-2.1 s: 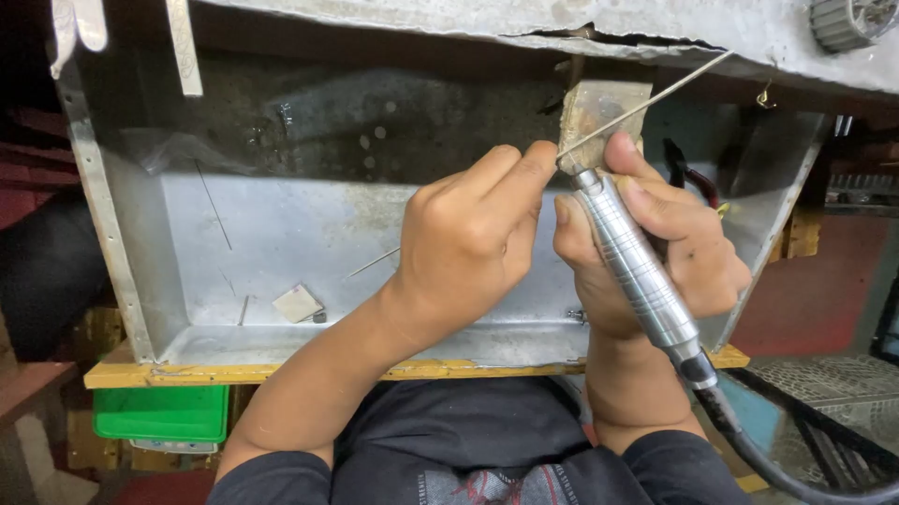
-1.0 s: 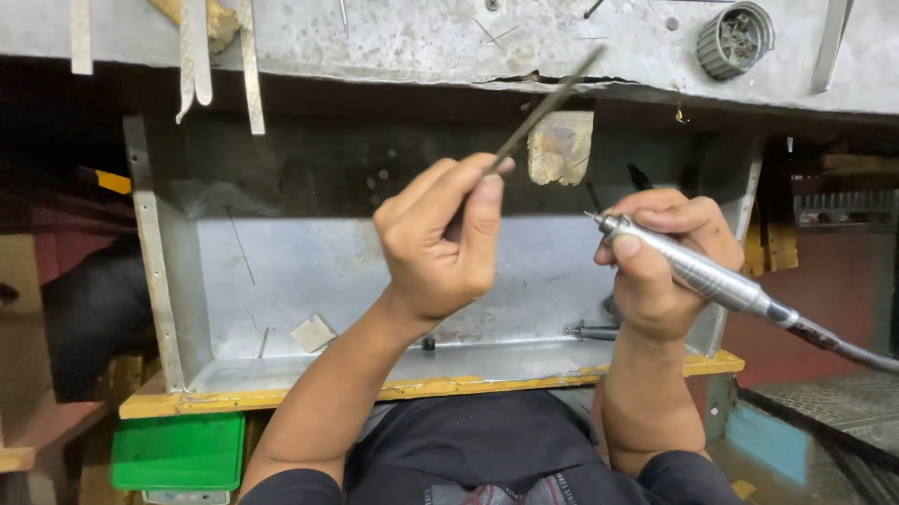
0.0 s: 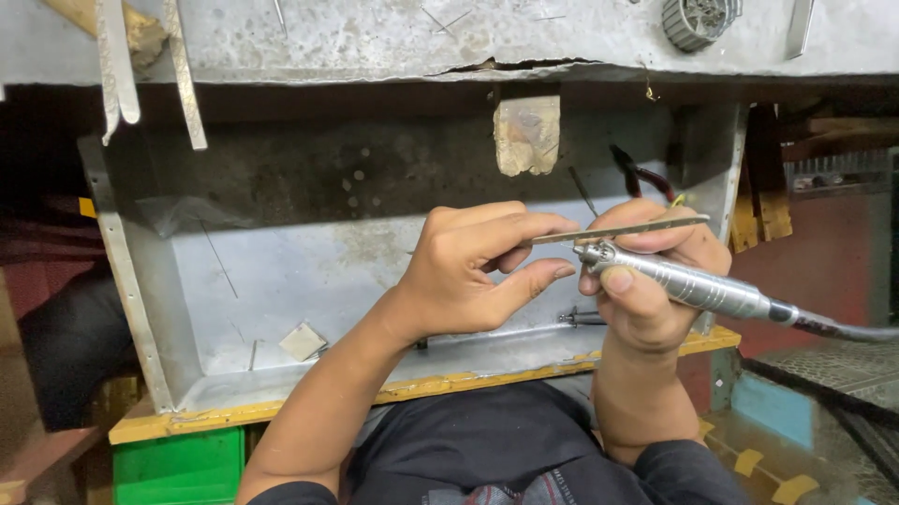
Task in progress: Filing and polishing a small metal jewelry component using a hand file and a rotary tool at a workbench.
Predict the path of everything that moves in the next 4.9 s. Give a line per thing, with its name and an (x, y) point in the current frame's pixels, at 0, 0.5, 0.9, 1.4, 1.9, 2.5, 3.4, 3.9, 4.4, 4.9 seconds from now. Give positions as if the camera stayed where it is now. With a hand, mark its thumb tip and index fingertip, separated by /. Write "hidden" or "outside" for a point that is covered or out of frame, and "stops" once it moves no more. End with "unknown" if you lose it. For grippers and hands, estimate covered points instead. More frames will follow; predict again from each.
long thin metal strip: (573, 236) (552, 230) (538, 200) (497, 162) (498, 160) (491, 153) (503, 147) (506, 146) (500, 148) (499, 147)
silver rotary tool handpiece: (685, 283) (688, 281) (748, 259) outside outside outside (622, 252) (570, 243) stops
left hand: (566, 261)/(571, 230) (545, 234)/(547, 235) (519, 212)/(527, 216) (482, 183)/(488, 166) (484, 182)/(490, 162) (473, 180)/(489, 154) (484, 172)/(497, 164) (487, 170)/(499, 162) (490, 169)/(504, 171) (483, 167)/(500, 168)
right hand: (612, 272)/(622, 245) (616, 269)/(630, 244) (664, 229)/(693, 210) outside/(818, 1) outside outside/(793, 2) (534, 223)/(583, 188) (505, 206)/(550, 185) (509, 201)/(556, 182) (510, 201)/(559, 181)

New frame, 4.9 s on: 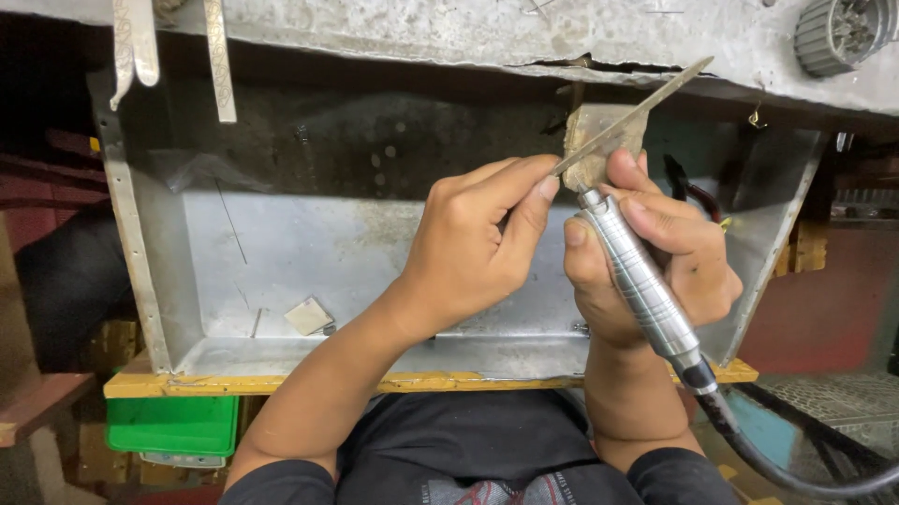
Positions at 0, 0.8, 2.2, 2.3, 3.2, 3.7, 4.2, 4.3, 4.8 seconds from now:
left hand: (547, 182)/(564, 184) (548, 184)/(562, 179) (513, 191)/(553, 174) (515, 188)/(551, 174) (520, 189)/(555, 172) (511, 194)/(554, 174) (547, 190)/(552, 202) (548, 186)/(559, 191) (546, 183)/(558, 179)
right hand: (572, 226)/(632, 212) (573, 228)/(630, 213) (561, 192)/(624, 214) (571, 183)/(624, 216) (574, 185)/(628, 217) (565, 185)/(625, 211) (569, 219)/(626, 214) (569, 222)/(629, 215) (570, 214)/(627, 213)

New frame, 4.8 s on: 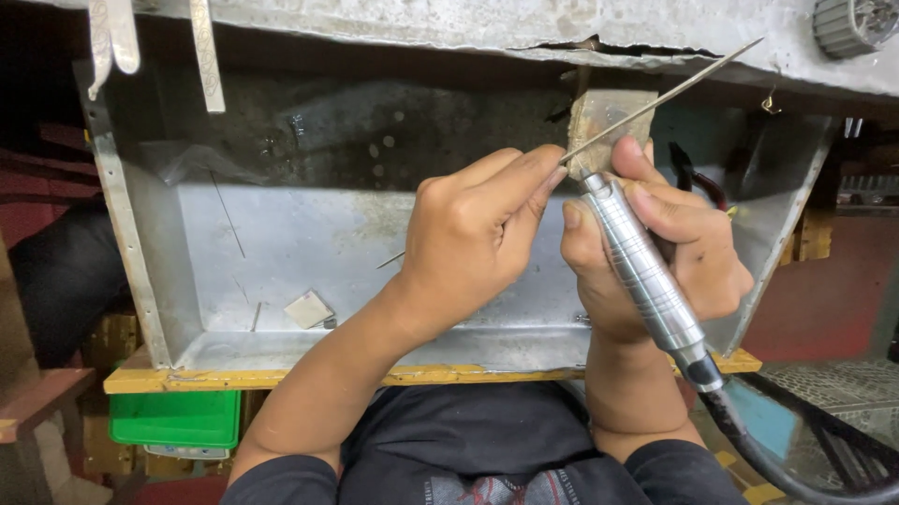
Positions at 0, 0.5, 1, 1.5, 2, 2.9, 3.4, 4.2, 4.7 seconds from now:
left hand: (549, 172)/(562, 168) (544, 170)/(560, 166) (519, 176)/(559, 158) (548, 172)/(560, 171) (529, 176)/(559, 164) (525, 174)/(559, 166) (516, 179)/(558, 161) (519, 180)/(558, 166) (539, 174)/(557, 173)
right hand: (575, 204)/(634, 203) (575, 182)/(635, 207) (578, 176)/(634, 206) (570, 196)/(633, 206) (578, 174)/(634, 207) (571, 189)/(634, 207) (587, 170)/(636, 204) (578, 172)/(635, 205) (574, 193)/(637, 204)

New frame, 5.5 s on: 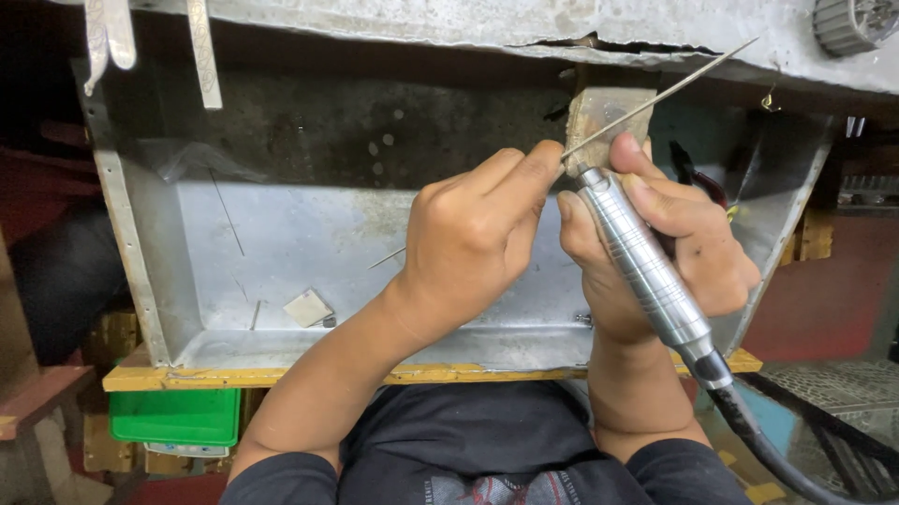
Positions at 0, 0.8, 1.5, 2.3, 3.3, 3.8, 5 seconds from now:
left hand: (514, 183)/(556, 159) (521, 184)/(558, 163) (528, 178)/(558, 166) (515, 188)/(558, 158) (516, 188)/(558, 157) (522, 181)/(558, 163) (544, 175)/(566, 173)
right hand: (566, 177)/(634, 200) (570, 194)/(634, 204) (569, 199)/(636, 202) (559, 187)/(633, 199) (559, 187)/(633, 202) (565, 188)/(635, 202) (570, 203)/(635, 206)

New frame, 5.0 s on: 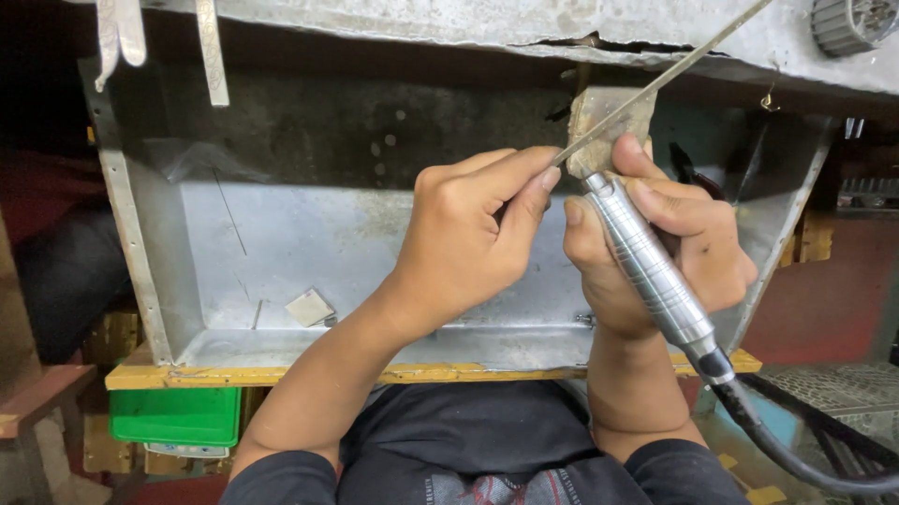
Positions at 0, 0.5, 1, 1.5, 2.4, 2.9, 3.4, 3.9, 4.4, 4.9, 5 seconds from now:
left hand: (546, 172)/(567, 170) (545, 172)/(561, 171) (544, 170)/(562, 165) (541, 172)/(562, 163) (543, 173)/(563, 165) (522, 177)/(559, 162) (542, 171)/(562, 167) (519, 177)/(559, 162) (535, 173)/(560, 165) (513, 187)/(557, 157) (513, 183)/(557, 162)
right hand: (571, 199)/(635, 202) (573, 186)/(637, 204) (570, 190)/(638, 203) (564, 191)/(634, 201) (569, 190)/(637, 201) (570, 177)/(637, 198) (569, 187)/(635, 197) (568, 175)/(631, 204) (570, 190)/(635, 200) (563, 180)/(633, 199) (564, 178)/(632, 201)

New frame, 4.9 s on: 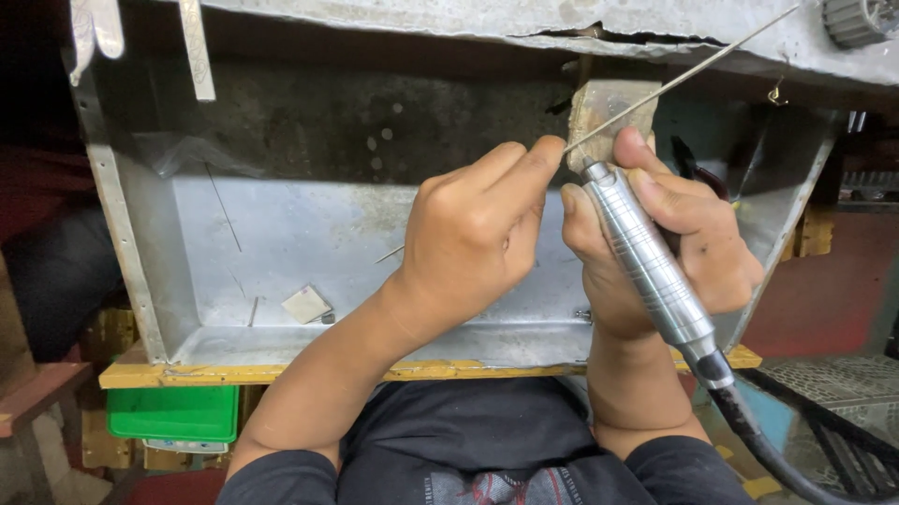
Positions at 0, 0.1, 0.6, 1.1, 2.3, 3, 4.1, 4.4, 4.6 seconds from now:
long thin metal strip: (591, 133) (592, 134) (588, 132) (563, 141) (619, 190) (607, 155) (581, 137) (591, 146) (601, 137)
silver rotary tool handpiece: (650, 260) (649, 260) (691, 310) (689, 302) outside outside outside outside (693, 298)
left hand: (513, 185)/(559, 154) (513, 181)/(559, 159) (550, 173)/(542, 212) (530, 189)/(562, 182) (603, 241)/(582, 240) (568, 184)/(566, 201) (547, 171)/(561, 177) (555, 173)/(566, 172) (555, 171)/(568, 163)
right hand: (565, 178)/(637, 197) (565, 176)/(635, 199) (642, 271)/(680, 255) (621, 253)/(656, 245) (893, 239)/outside outside outside (855, 303)/outside (610, 252)/(671, 213)

